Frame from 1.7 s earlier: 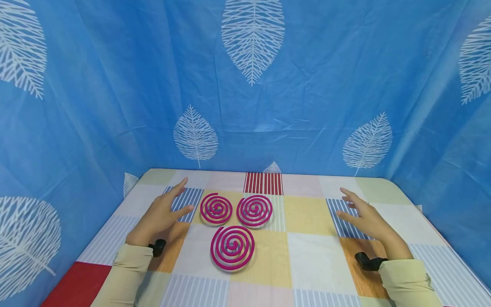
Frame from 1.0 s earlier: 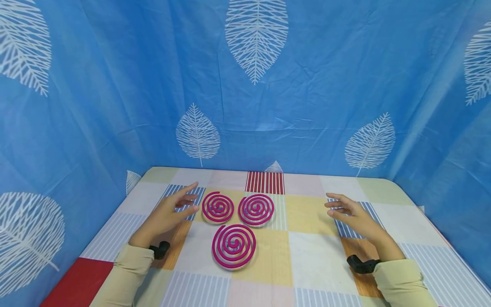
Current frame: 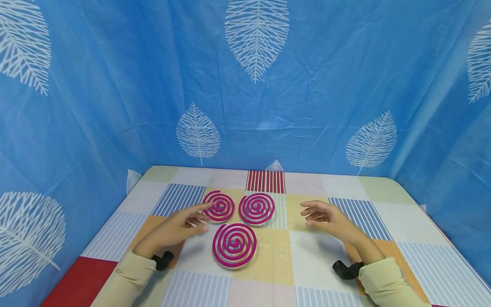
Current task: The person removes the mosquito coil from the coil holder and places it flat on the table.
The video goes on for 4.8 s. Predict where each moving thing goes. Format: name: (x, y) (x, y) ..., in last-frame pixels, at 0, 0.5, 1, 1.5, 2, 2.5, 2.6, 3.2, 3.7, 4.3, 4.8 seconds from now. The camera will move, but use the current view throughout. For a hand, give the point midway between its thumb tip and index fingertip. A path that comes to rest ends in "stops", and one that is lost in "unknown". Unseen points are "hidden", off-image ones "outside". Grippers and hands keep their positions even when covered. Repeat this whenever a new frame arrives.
pink spiral mosquito coil: (235, 245) (235, 245) (235, 245) (235, 245) (235, 245) (235, 244) (235, 244) (235, 241) (235, 235) (239, 225) (246, 223)
left hand: (212, 216) (216, 226) (218, 233) (220, 238) (220, 241) (221, 242) (221, 242) (220, 239) (219, 232) (223, 223) (230, 220)
right hand: (305, 215) (293, 222) (283, 228) (271, 234) (261, 237) (254, 238) (253, 238) (252, 237) (252, 230) (257, 220) (263, 218)

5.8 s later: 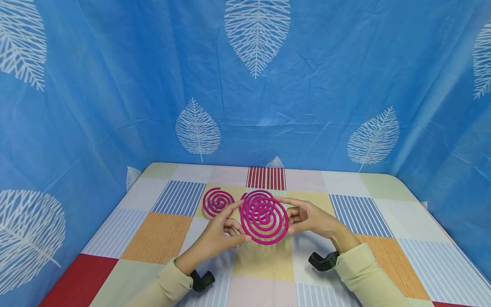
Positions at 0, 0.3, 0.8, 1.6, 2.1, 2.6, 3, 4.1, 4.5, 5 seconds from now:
pink spiral mosquito coil: (265, 220) (271, 218) (281, 213) (295, 205) (302, 204) (311, 203) (314, 202) (313, 207) stops
left hand: (249, 220) (255, 217) (266, 213) (280, 205) (289, 205) (298, 204) (301, 202) (300, 209) stops
right hand: (280, 216) (285, 212) (297, 208) (312, 202) (320, 202) (327, 202) (329, 203) (329, 208) stops

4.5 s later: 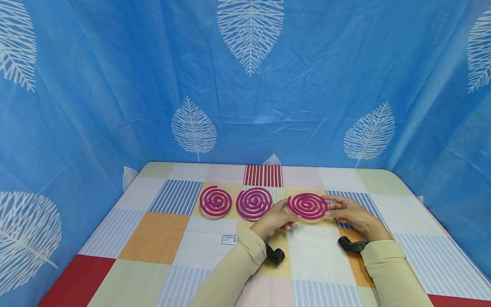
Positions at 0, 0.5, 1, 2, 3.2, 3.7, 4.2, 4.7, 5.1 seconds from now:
left hand: (296, 209) (296, 209) (296, 209) (302, 204) (300, 187) (296, 186) (285, 187) (273, 190) (260, 190)
right hand: (326, 206) (326, 205) (326, 206) (326, 198) (318, 187) (310, 188) (303, 190) (292, 193) (284, 194)

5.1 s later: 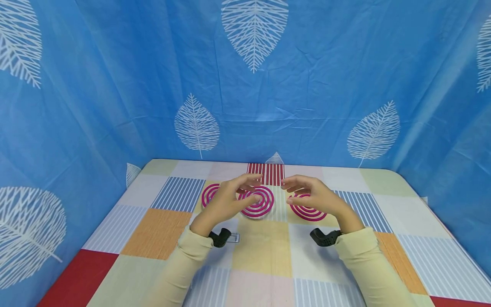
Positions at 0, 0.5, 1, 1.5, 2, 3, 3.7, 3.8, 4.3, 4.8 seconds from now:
left hand: (262, 188) (242, 184) (224, 179) (212, 178) (205, 186) (207, 197) stops
right hand: (286, 193) (279, 191) (269, 190) (260, 190) (254, 190) (245, 186) (237, 188) (236, 190) (232, 194) (232, 195)

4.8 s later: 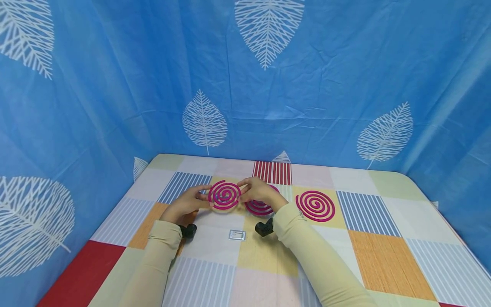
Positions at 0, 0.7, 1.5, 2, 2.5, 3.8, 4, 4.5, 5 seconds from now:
pink spiral mosquito coil: (225, 195) (224, 188) (227, 181) (229, 179) (234, 179) (258, 185) (261, 187) (268, 193) (278, 195)
left hand: (213, 198) (212, 190) (214, 181) (217, 179) (221, 179) (246, 185) (250, 187) (257, 191) (266, 193)
right hand: (239, 194) (240, 189) (241, 180) (244, 178) (249, 178) (274, 186) (277, 187) (285, 191) (293, 195)

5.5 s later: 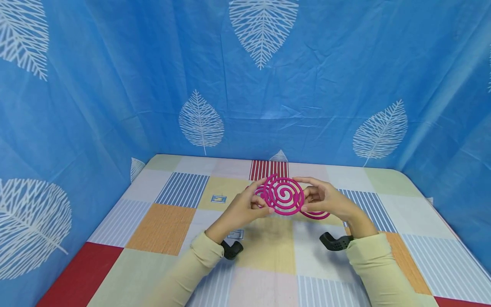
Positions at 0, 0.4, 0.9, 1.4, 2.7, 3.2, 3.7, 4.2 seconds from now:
pink spiral mosquito coil: (285, 196) (293, 195) (299, 195) (307, 195) (325, 197) (332, 199) (338, 202) (345, 203)
left hand: (272, 194) (280, 195) (287, 195) (295, 194) (314, 198) (321, 200) (326, 203) (332, 204)
right hand: (298, 194) (305, 194) (312, 194) (321, 194) (340, 196) (345, 199) (351, 201) (357, 204)

